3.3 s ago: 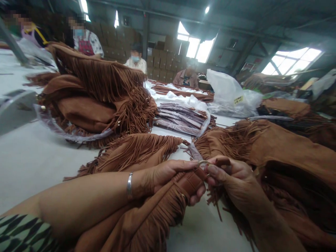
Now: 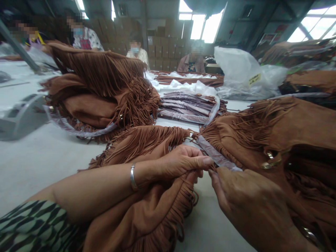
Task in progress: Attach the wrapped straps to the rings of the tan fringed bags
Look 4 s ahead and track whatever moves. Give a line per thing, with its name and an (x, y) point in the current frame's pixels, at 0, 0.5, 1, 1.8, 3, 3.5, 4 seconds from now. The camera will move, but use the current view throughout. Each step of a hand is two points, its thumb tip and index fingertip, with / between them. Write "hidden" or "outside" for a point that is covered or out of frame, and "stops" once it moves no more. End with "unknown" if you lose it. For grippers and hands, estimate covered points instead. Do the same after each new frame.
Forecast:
tan fringed suede bag: (144, 196) (144, 196) (128, 205) (137, 157) (137, 158) (138, 160) (140, 159)
plastic-wrapped brown strap: (216, 155) (210, 150) (210, 152) (210, 154) (213, 158) (217, 166) (220, 165)
left hand: (217, 159)/(206, 169) (213, 157)/(207, 169) (209, 169)/(210, 198) (210, 187)/(195, 189) (218, 190)/(197, 191) (219, 202)/(201, 200) (215, 215)/(204, 195)
right hand: (215, 173)/(222, 189) (214, 162)/(220, 177) unknown

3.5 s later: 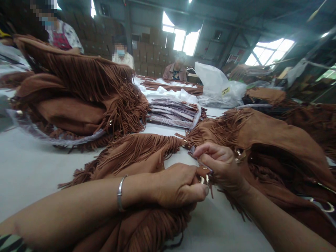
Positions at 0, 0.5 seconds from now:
left hand: (207, 192)/(194, 193) (205, 204)/(195, 189)
right hand: (197, 156)/(196, 158) (195, 150)/(192, 149)

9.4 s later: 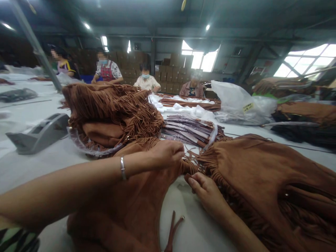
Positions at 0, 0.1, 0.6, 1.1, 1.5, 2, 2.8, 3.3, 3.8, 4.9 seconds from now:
tan fringed suede bag: (129, 200) (134, 198) (134, 200) (134, 206) (130, 204) (129, 216) (128, 219) (131, 217) (131, 219) (130, 222)
plastic-wrapped brown strap: (202, 196) (211, 195) (225, 211) (242, 232) (237, 242) (234, 229) (228, 241) (238, 239) (239, 251) (245, 242)
left hand: (184, 156)/(181, 159) (195, 158)/(193, 158) (202, 173)/(198, 169) (194, 172)/(194, 161) (201, 188)/(201, 166) (203, 198)/(198, 176) (198, 199)/(200, 183) (203, 197)/(205, 190) (197, 194)/(202, 194) (201, 190)/(193, 178)
right hand: (190, 178)/(193, 187) (198, 175)/(200, 185) (210, 174)/(212, 184) (223, 169)/(217, 175) (210, 174)/(209, 180) (204, 181)/(208, 181) (203, 181)/(206, 194) (206, 180)/(212, 190) (203, 182)/(210, 194) (206, 191)/(206, 200)

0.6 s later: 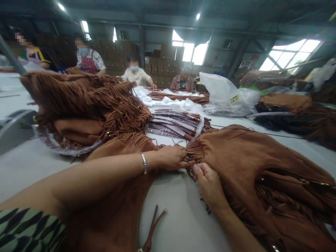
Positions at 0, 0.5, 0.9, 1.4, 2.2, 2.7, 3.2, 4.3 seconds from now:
tan fringed suede bag: (116, 197) (113, 204) (106, 204) (105, 216) (104, 218) (106, 217) (104, 219) (107, 221)
plastic-wrapped brown strap: (206, 200) (219, 218) (213, 228) (211, 216) (204, 230) (213, 226) (214, 238) (220, 228)
left hand: (186, 165)/(183, 161) (178, 164)/(178, 153) (183, 179)/(184, 158) (185, 189)/(181, 168) (180, 191)/(182, 174) (183, 189)/(186, 181) (177, 186)/(183, 185) (182, 181)/(177, 170)
right hand: (194, 164)/(195, 175) (204, 159)/(199, 165) (191, 165)/(191, 171) (186, 173)/(190, 172) (183, 173)/(186, 185) (186, 171)/(193, 181) (183, 174)/(191, 185) (186, 182)/(187, 190)

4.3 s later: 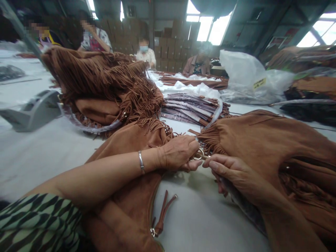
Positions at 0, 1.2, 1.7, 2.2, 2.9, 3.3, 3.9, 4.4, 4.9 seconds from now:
plastic-wrapped brown strap: (245, 206) (247, 198) (238, 198) (213, 174) (210, 172) (207, 172) (210, 171) (215, 170) (232, 203)
left hand: (201, 162)/(194, 152) (202, 164)/(197, 155) (197, 163)/(197, 158) (198, 161)/(197, 154) (193, 161)/(192, 152) (194, 162)/(191, 153) (194, 159)/(193, 152) (194, 163)/(194, 158) (203, 172)/(196, 158)
right hand: (207, 162)/(206, 171) (209, 167)/(209, 174) (204, 170)/(208, 178) (204, 169)/(207, 174) (201, 166)/(205, 172) (198, 166)/(201, 173) (199, 164)/(201, 172) (202, 160)/(205, 171) (206, 159)/(208, 168)

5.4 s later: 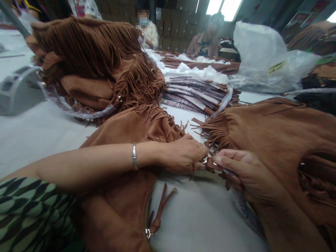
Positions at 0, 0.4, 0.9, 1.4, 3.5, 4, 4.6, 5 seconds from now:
tan fringed suede bag: (126, 178) (126, 182) (126, 184) (130, 174) (136, 172) stops
plastic-wrapped brown strap: (245, 206) (244, 207) (240, 206) (244, 199) (234, 190) (251, 182) (233, 168) (234, 154)
left hand: (206, 168)/(202, 163) (205, 169)/(199, 159) (201, 179)/(201, 170) (206, 163)/(203, 155) (226, 195)/(225, 177) (243, 207)/(223, 194) (270, 206)/(231, 183) (230, 161)/(208, 154)
right hand: (214, 155)/(217, 166) (214, 154)/(222, 166) (210, 157)/(219, 169) (216, 149)/(225, 161) (225, 216)/(217, 218) (249, 197)/(247, 201) (232, 173)/(217, 139) (237, 165)/(238, 167)

